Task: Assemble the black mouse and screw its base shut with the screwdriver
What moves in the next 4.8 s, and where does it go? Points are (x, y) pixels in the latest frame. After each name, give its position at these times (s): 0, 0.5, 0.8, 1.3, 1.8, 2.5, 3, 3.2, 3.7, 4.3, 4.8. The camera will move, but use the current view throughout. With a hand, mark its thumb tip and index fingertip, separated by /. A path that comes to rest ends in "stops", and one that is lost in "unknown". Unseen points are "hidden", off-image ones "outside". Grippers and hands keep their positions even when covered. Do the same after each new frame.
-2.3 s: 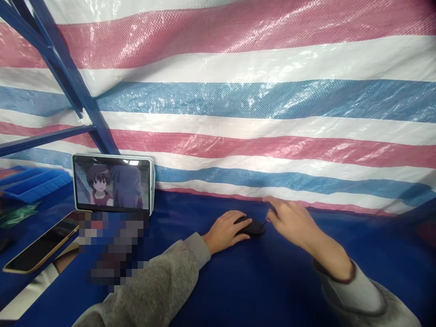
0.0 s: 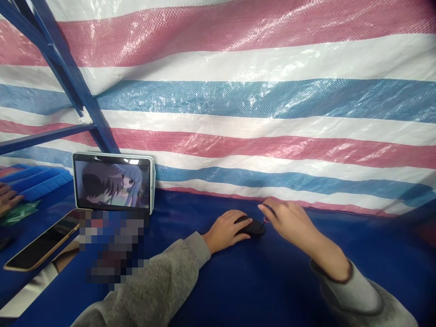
right hand: (261, 206)/(265, 210) (269, 209)/(267, 213) (262, 207)/(263, 208) (260, 207)/(263, 206) (265, 206)/(263, 207) (261, 206)/(264, 208) (260, 207)/(263, 207) (260, 207)/(263, 207) (258, 207)/(262, 207) (266, 207)/(263, 201) (267, 206)/(260, 199)

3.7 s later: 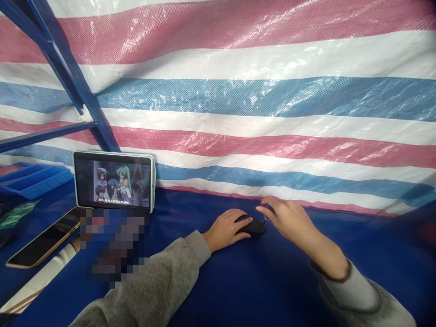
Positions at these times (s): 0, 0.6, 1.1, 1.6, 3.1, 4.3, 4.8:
small red-handled screwdriver: (266, 217) (267, 218) (267, 217) (266, 216) (247, 246) stops
right hand: (259, 206)/(263, 206) (267, 206)/(264, 199) (268, 205)/(261, 198) (262, 205)/(261, 200) (252, 227)/(249, 215) stops

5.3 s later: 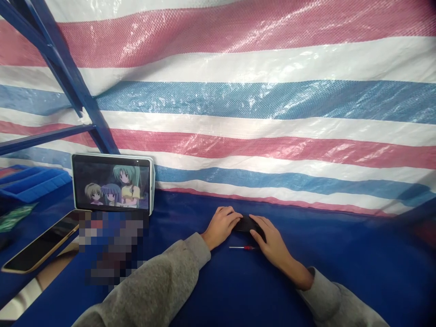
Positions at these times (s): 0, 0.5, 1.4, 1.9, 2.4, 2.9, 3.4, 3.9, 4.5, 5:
small red-handled screwdriver: (246, 248) (246, 248) (246, 248) (246, 248) (246, 248) (247, 251) (266, 201) (261, 207) stops
left hand: (239, 218)/(244, 217) (240, 225)/(247, 219) (238, 218)/(246, 218) (245, 231)/(250, 218) (249, 233)/(252, 220) (246, 228)/(251, 217) (246, 229)/(250, 217) stops
right hand: (252, 229)/(249, 216) (252, 229)/(248, 216) (252, 229)/(248, 216) (252, 231)/(249, 214) (257, 225)/(253, 215) (263, 256)/(259, 251) (262, 199)/(264, 203) (259, 205)/(261, 211) (262, 206)/(262, 209) (263, 206)/(262, 210)

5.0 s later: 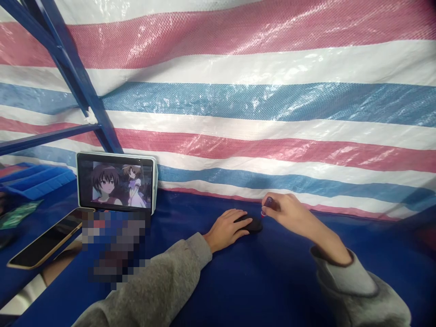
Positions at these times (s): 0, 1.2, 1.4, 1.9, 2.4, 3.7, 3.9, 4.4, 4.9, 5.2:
right hand: (266, 207)/(264, 211) (272, 206)/(257, 202) (271, 204)/(259, 201) (272, 205)/(258, 201) (273, 208)/(258, 201) (274, 205)/(262, 202) stops

